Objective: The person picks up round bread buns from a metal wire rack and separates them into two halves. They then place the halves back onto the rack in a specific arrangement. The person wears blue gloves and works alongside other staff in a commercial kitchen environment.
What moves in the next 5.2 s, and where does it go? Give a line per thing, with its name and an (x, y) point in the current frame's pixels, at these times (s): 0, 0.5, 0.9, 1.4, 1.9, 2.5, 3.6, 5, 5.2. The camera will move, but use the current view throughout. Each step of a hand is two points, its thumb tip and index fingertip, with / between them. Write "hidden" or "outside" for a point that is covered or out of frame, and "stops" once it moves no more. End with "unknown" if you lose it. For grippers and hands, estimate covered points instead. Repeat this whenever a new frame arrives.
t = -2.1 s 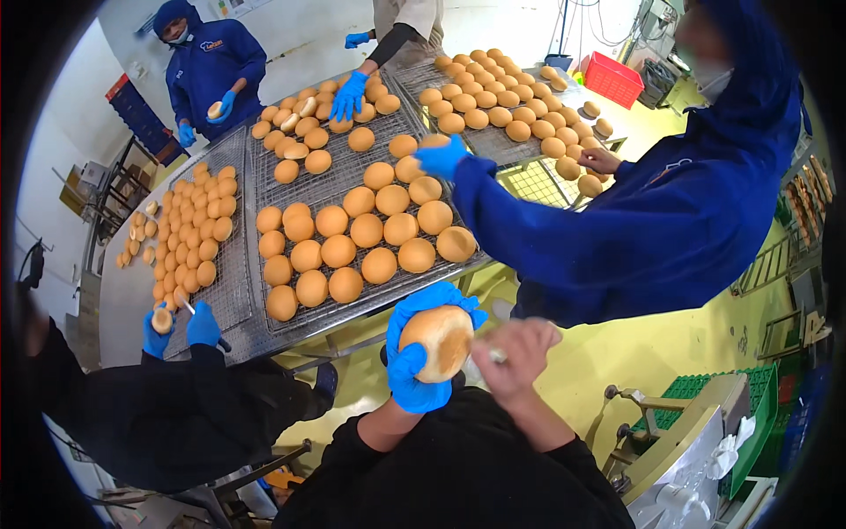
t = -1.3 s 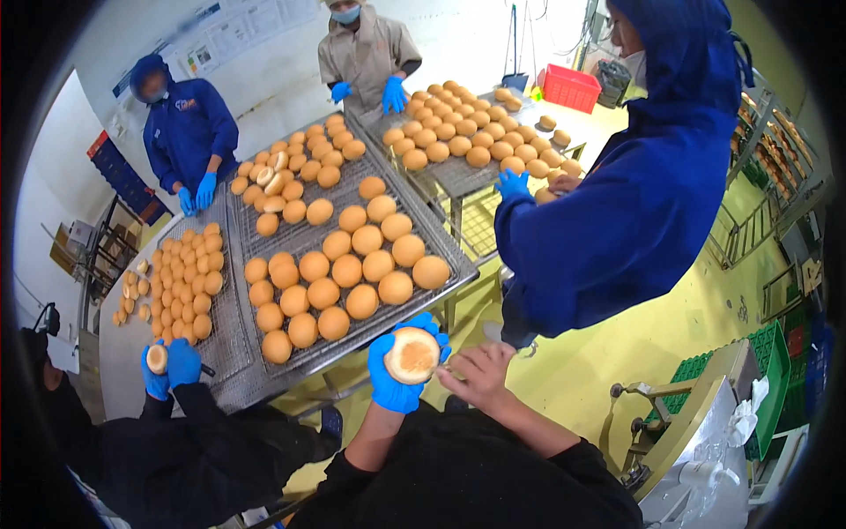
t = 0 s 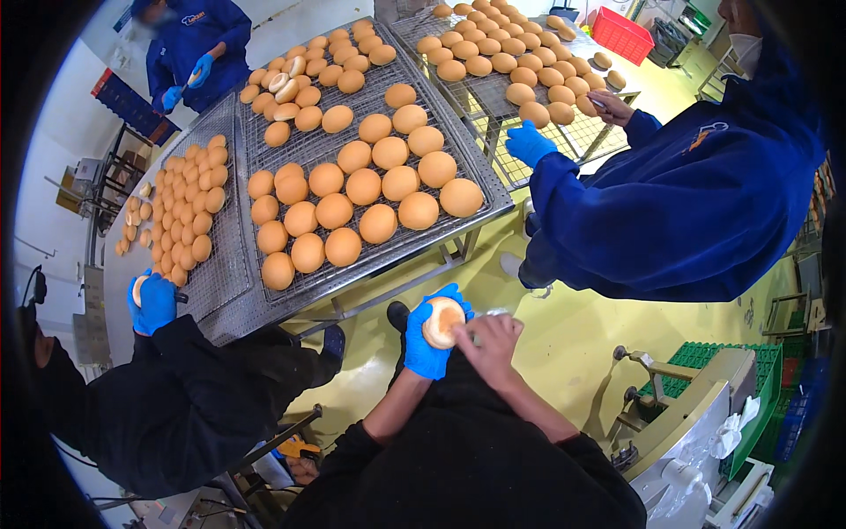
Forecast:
round golden bun: (443, 321) (447, 322) (438, 322) (430, 313) (418, 306) (413, 310) (417, 315) (456, 285) (458, 291)
small knife: (471, 335) (474, 324) (461, 329) (466, 308) (457, 293) (463, 304) (484, 308) (458, 316) (473, 307)
left hand: (425, 306)/(450, 288) (427, 305)/(447, 286) (432, 304)/(448, 286) (436, 302)/(439, 282) (418, 293)/(427, 273) (412, 287)/(435, 272) (413, 290)/(445, 279) (397, 265)/(440, 249) (402, 270)/(441, 253)
right hand: (463, 325)/(472, 326) (454, 317)/(464, 317) (450, 313)/(459, 315) (454, 299)/(460, 305) (460, 294)/(470, 304) (456, 308)/(465, 309) (475, 304)/(484, 306) (451, 319)/(465, 314) (461, 303)/(476, 299)

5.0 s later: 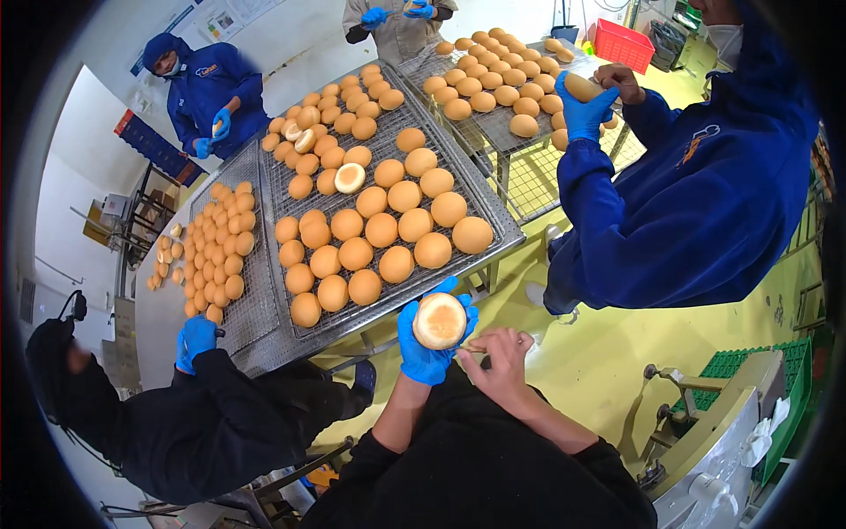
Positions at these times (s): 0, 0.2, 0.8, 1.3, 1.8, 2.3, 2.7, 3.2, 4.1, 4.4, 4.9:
round golden bun: (439, 321) (440, 326) (446, 330) (459, 337) (342, 212) (308, 223) (286, 231) stops
small knife: (469, 348) (484, 339) (472, 350) (515, 307) hidden hidden hidden hidden hidden hidden hidden
left hand: (411, 303)/(451, 286) (414, 308)/(452, 290) (430, 317)/(453, 295) (461, 333)/(467, 315) (346, 206)/(338, 190) (357, 199)/(349, 195) (369, 194)/(376, 166) (376, 184)/(363, 171) (344, 209)/(340, 201) (266, 242)/(258, 241) (258, 282)/(255, 285)
right hand: (463, 351)/(476, 345) (473, 336)/(486, 331) (456, 335)/(469, 333) (501, 305)/(512, 310) (515, 322)/(523, 331) (517, 340)/(521, 352) (530, 327)/(536, 339) (527, 329)/(535, 336) (530, 268)/(542, 268) (486, 219)/(500, 216) (435, 238)/(450, 234)

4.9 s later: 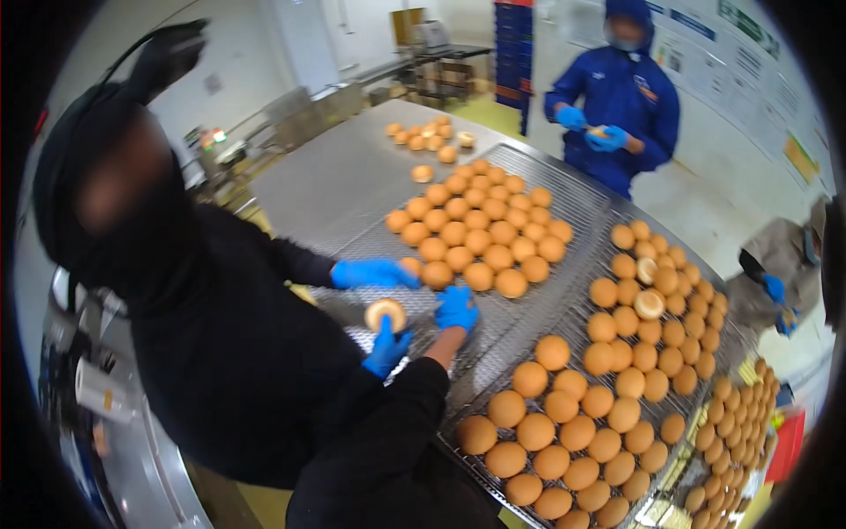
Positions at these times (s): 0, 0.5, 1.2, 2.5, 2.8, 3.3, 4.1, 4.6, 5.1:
round golden bun: hidden (507, 415) outside (262, 455) (273, 479) outside outside outside outside
left hand: (469, 305)/(464, 299) (507, 397)/(534, 393) (323, 509)/(370, 510) (243, 455)/(275, 426) (245, 468)/(278, 450) outside outside outside/(288, 507) outside/(320, 510)
right hand: (581, 471)/(588, 477) (591, 490)/(596, 495) outside (223, 475)/(227, 437) (274, 517)/(283, 486) outside/(249, 527) outside/(315, 509) outside outside

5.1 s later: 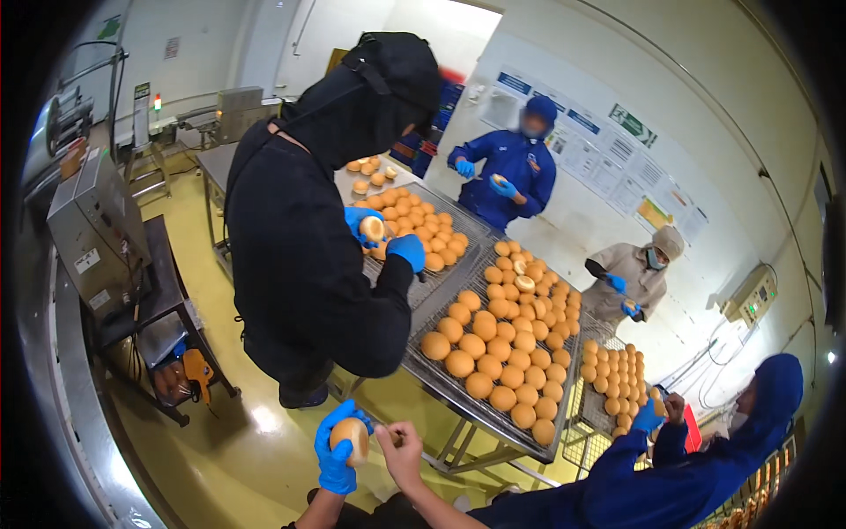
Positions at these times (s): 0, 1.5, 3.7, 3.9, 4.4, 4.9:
round golden bun: (349, 440) (381, 441) (389, 437) (394, 442) (423, 466) (503, 360)
small knife: (385, 431) (440, 466) (420, 457) (414, 476) (456, 459) hidden
left hand: (346, 437)/(345, 400) (358, 418)/(392, 415) (365, 406)/(407, 405) (383, 421)/(405, 417) (429, 449)/(433, 454) (507, 351)/(508, 349)
right hand: (370, 432)/(380, 436) (427, 459)/(440, 462) (414, 451)/(430, 453) (406, 454)/(420, 457) (452, 449)/(462, 455) (472, 497)/(476, 506)

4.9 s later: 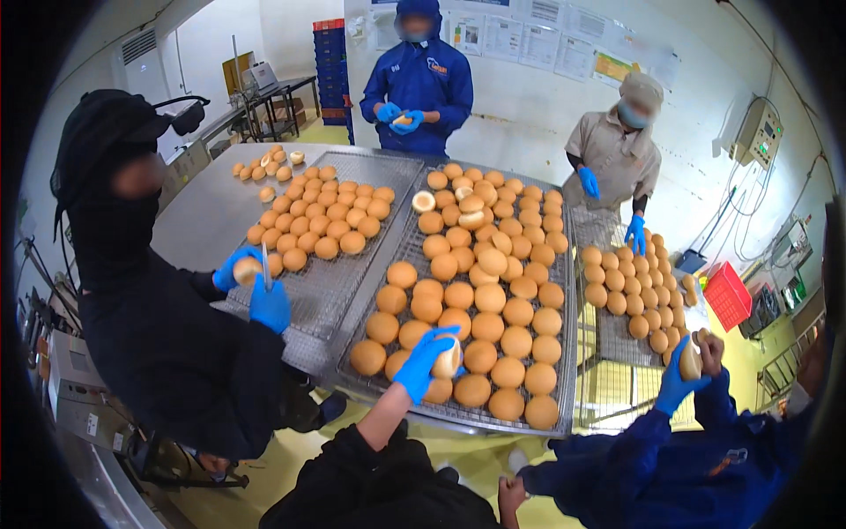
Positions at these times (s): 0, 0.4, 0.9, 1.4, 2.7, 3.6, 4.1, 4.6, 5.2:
round golden bun: (446, 357) (426, 257) (425, 251) (425, 251) (425, 251) (425, 251) (425, 251) hidden hidden
round golden bun: hidden hidden hidden hidden (387, 332) (390, 416) (404, 425) (378, 428) (387, 464)
small knife: hidden hidden hidden hidden hidden (417, 479) (419, 468) stops
left hand: (449, 341)/(457, 331) (443, 267)/(425, 244) (466, 300)/(473, 299) (378, 249)/(363, 243) (359, 311)/(404, 295) (347, 407)/(390, 377) (354, 420)/(390, 389) (350, 413)/(378, 407) (362, 452)/(385, 437)
right hand: (501, 478)/(508, 485) (562, 435)/(580, 435) (682, 370)/(708, 377) (622, 371)/(622, 354) (699, 367)/(704, 361) (401, 479)/(407, 463) (394, 500)/(394, 495) (424, 466)/(421, 452) (419, 469)/(424, 467)

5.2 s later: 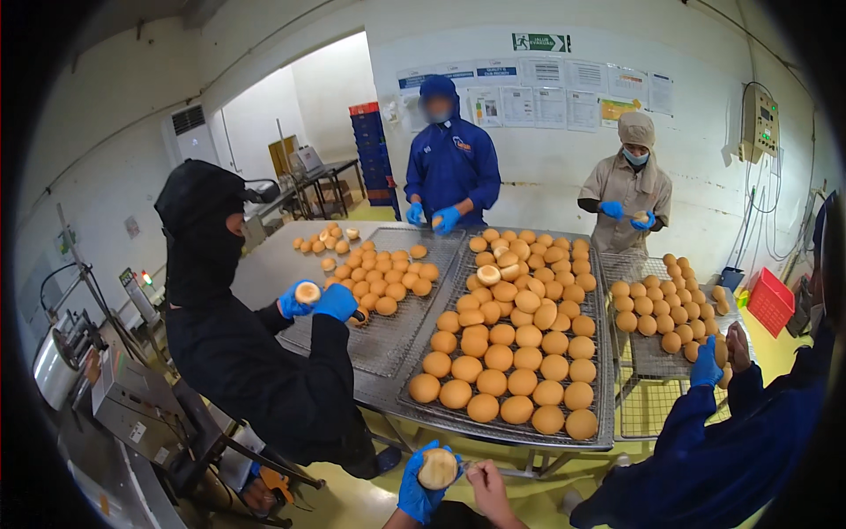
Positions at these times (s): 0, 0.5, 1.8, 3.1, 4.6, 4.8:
round golden bun: (438, 468) (468, 485) (479, 466) (468, 480) outside outside
small knife: (468, 468) (498, 478) (499, 482) hidden outside hidden
left hand: (416, 455)/(437, 445) (465, 488)/(467, 461) (474, 462)/(483, 440) (461, 452)/(483, 463) outside outside
right hand: (467, 472)/(472, 472) (489, 482)/(499, 488) (504, 475)/(515, 480) (489, 524)/outside outside outside

